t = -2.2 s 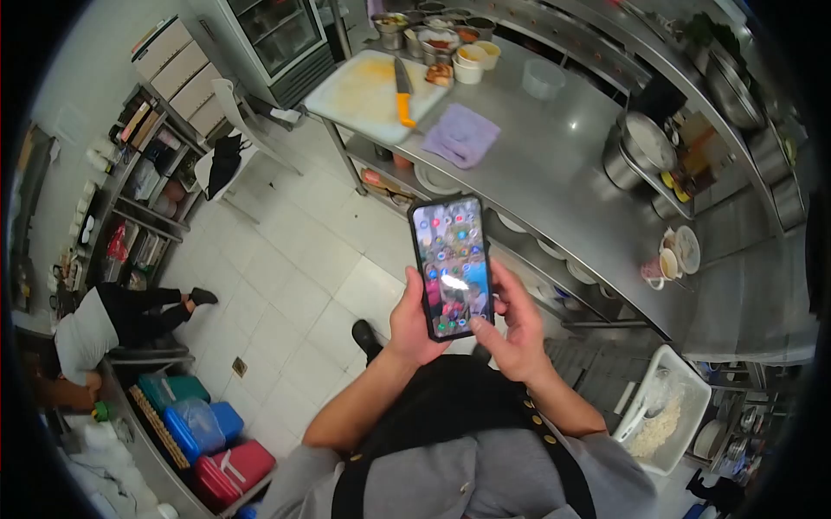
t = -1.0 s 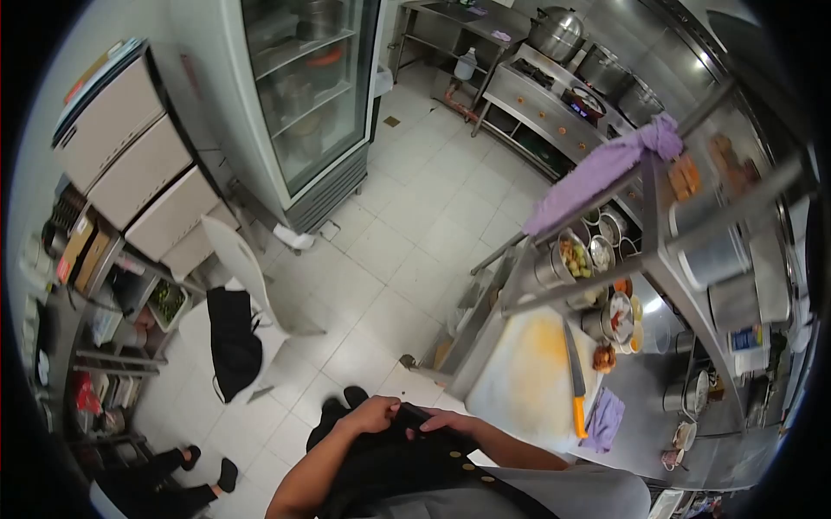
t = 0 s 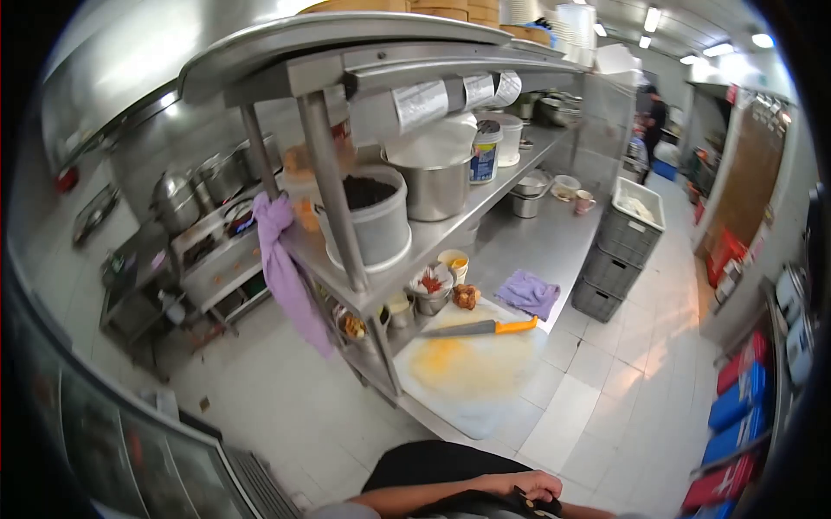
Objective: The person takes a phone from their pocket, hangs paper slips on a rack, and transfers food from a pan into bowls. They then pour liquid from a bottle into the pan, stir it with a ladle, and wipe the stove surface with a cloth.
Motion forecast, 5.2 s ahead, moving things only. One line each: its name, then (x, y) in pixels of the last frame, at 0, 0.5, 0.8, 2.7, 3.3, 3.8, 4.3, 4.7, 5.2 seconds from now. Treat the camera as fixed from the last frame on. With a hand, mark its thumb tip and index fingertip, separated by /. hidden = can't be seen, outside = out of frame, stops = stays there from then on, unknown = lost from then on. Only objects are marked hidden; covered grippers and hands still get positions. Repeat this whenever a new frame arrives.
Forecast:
white paper slip: (506, 88) (506, 88) (506, 88) (506, 88) (506, 88) (506, 86) (557, 95) (560, 81) (564, 89)
white paper slip: (478, 91) (478, 91) (478, 91) (478, 91) (478, 91) (452, 96) (538, 104) (555, 96) (555, 90)
left hand: (545, 495)/(545, 494) (638, 447)/(638, 443) (645, 365)/(645, 361) unknown
right hand: (515, 470)/(510, 475) (611, 424)/(604, 432) (623, 389)/(620, 398) unknown

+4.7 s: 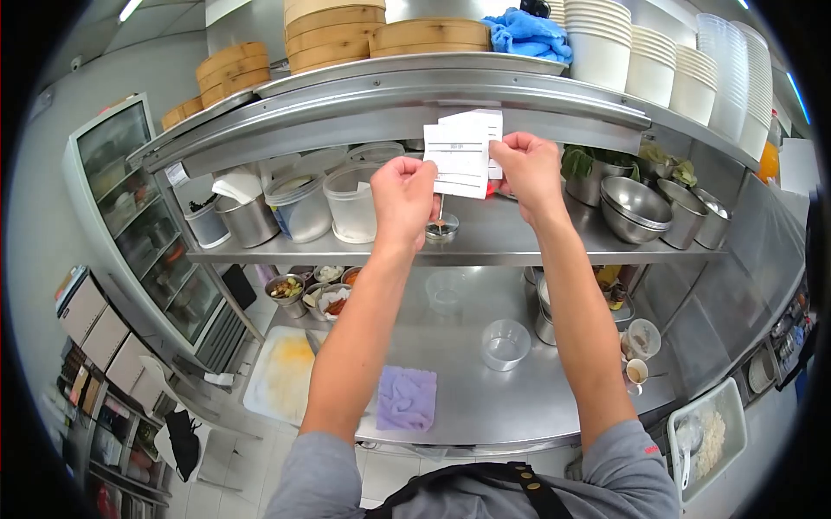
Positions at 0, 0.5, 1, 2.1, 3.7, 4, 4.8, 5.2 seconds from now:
white paper slip: (486, 127) (480, 147) (471, 134) (476, 145) hidden hidden hidden hidden
white paper slip: (456, 160) (478, 146) (481, 134) (477, 141) hidden hidden hidden hidden
white paper slip: (177, 173) (177, 173) (180, 174) (475, 143) hidden hidden hidden hidden
left hand: (433, 156)/(431, 166) (459, 144)/(448, 150) (176, 178)/(173, 187) (450, 117)/(431, 111) unknown
right hand: (493, 141)/(493, 146) (481, 134)/(479, 133) (482, 123)/(479, 130) (496, 360)/(497, 357) unknown

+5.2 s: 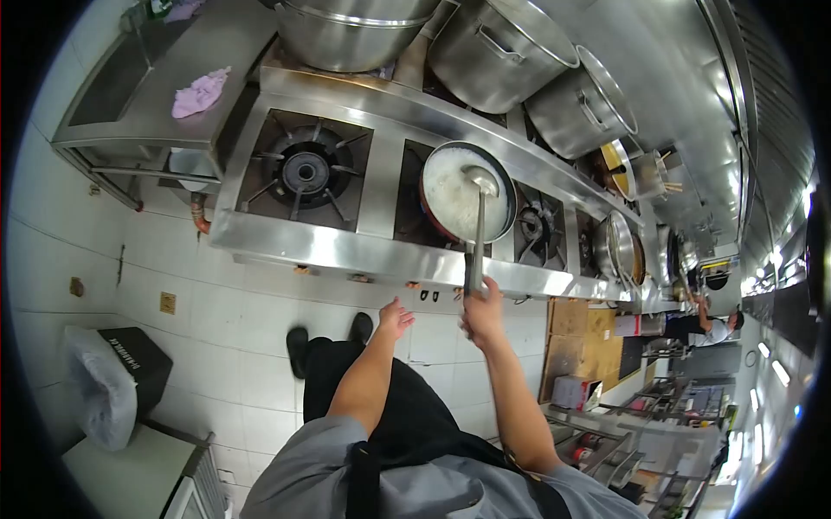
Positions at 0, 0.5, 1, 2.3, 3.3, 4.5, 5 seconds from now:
long metal ladle: (479, 234) (500, 252) (491, 256) (502, 256) (517, 251) (554, 228) (585, 187)
light purple cloth: (200, 93) hidden hidden (339, 107) (391, 236) (511, 222) (501, 168)
left hand: (398, 292)/(399, 298) (407, 286)/(407, 281) (410, 285)/(411, 282) (349, 117)/(353, 105) (388, 271)/(399, 253) (535, 227)/(514, 215) (524, 161)/(504, 160)
right hand: (464, 295)/(480, 273) (530, 302)/(514, 298) (516, 294)/(502, 294) (484, 332)/(494, 322) (530, 297)/(530, 286) (585, 285)/(585, 263) (607, 224)/(603, 205)

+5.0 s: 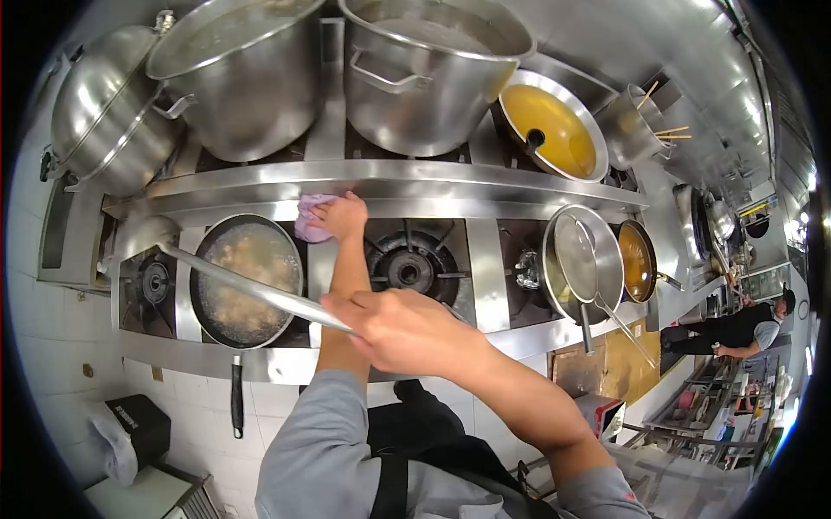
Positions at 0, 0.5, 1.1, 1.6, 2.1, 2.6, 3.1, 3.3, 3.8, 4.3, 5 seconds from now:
long metal ladle: (247, 285) (325, 246) (303, 261) (322, 300) (315, 323) (271, 344) (270, 374) (271, 372) (272, 379) (269, 390) (237, 369)
light purple cloth: (314, 217) (449, 208) (344, 236) (329, 343) (271, 368) (151, 343) (190, 347) (173, 350) stops
left hand: (353, 190)/(329, 199) (453, 219)/(449, 214) (344, 256)/(335, 234) (331, 367)/(319, 344) (279, 376)/(274, 358) (148, 359)/(143, 347) (197, 360)/(191, 338) (189, 366)/(175, 340) (221, 311)/(217, 300) (221, 296)/(223, 289) (228, 450)/(225, 438)
right hand: (361, 333)/(335, 296) (422, 298)/(397, 258) (410, 311)/(387, 275) (408, 356)/(394, 325) (360, 432)/(369, 404) (305, 416)/(308, 391) (307, 449)/(307, 427) (312, 453)/(316, 430) (307, 459)/(311, 437) (300, 465)/(303, 442) (271, 439)/(270, 426)

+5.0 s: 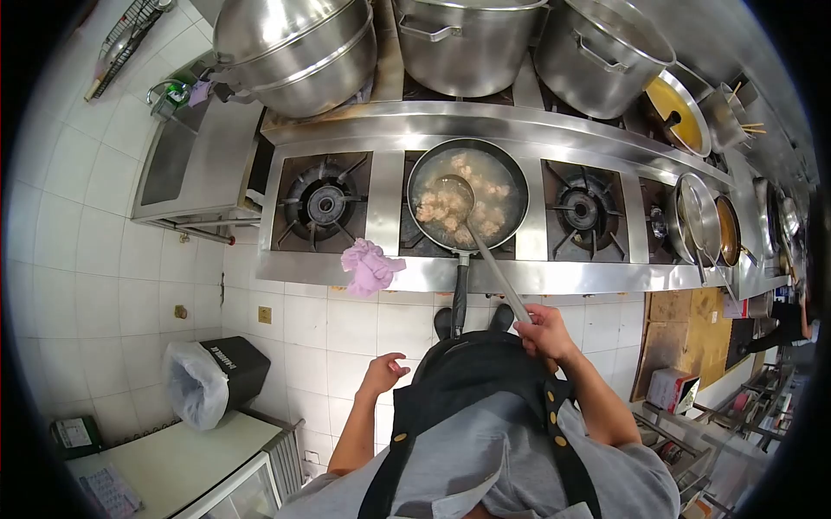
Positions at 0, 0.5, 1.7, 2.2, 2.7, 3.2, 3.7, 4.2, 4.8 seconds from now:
long metal ladle: (490, 259) (485, 268) (497, 280) (500, 280) (507, 273) (544, 296) (676, 459) outside outside
scoop of meat pieces: (440, 206) (436, 215) (447, 229) (450, 231) (447, 223) (508, 190) (732, 414) outside hidden
left hand: (407, 368)/(403, 356) (398, 381)/(391, 373) (396, 371)/(391, 365) (448, 264)/(422, 244) (452, 240)/(429, 216) (384, 272)/(373, 260) (485, 298)/(483, 279) (549, 395)/(548, 380) (541, 412)/(536, 402)
right hand: (517, 323)/(513, 313) (519, 337)/(513, 319) (542, 354)/(543, 331) (550, 357)/(550, 333) (553, 339)/(544, 322) (566, 373)/(554, 352) (628, 496)/(636, 481) outside outside

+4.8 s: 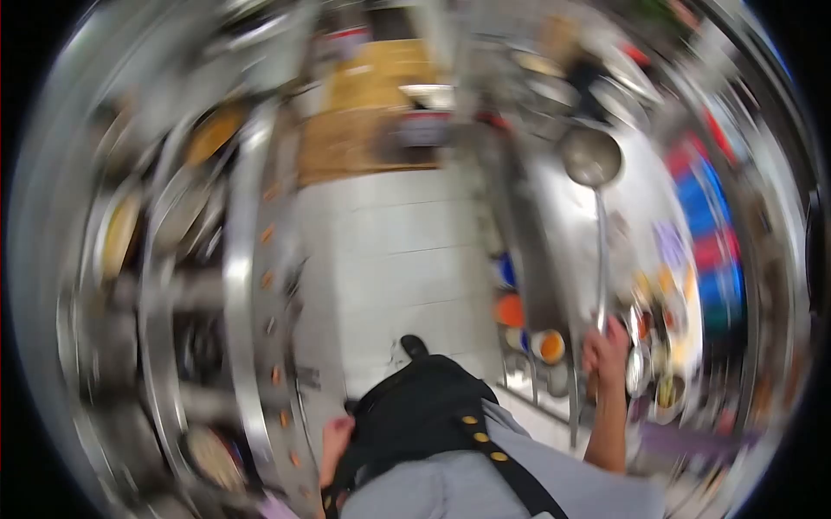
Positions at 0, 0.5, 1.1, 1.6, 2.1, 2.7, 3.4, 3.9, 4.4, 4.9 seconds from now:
long metal ladle: (601, 247) (208, 447) (219, 477) (229, 486) (232, 493) (250, 477) (256, 475) (255, 475) (243, 482) hidden
scoop of meat pieces: hidden hidden hidden (209, 499) (212, 506) (226, 492) (229, 491) (229, 492) (221, 500) hidden
left hand: (353, 415)/(349, 413) (349, 483)/(354, 473) (396, 490)/(394, 484) (379, 498)/(381, 494) (368, 501)/(371, 498) (360, 505)/(361, 503) (359, 502)/(359, 499) (358, 503)/(359, 500) (272, 512)/(269, 513) outside
right hand: (587, 328)/(587, 311) (257, 448)/(243, 441) (243, 479)/(244, 477) (251, 487)/(251, 484) (256, 495)/(255, 491) (285, 476)/(270, 467) (293, 471)/(273, 464) (294, 473)/(274, 464) (275, 482)/(269, 476) (257, 490)/(253, 484)

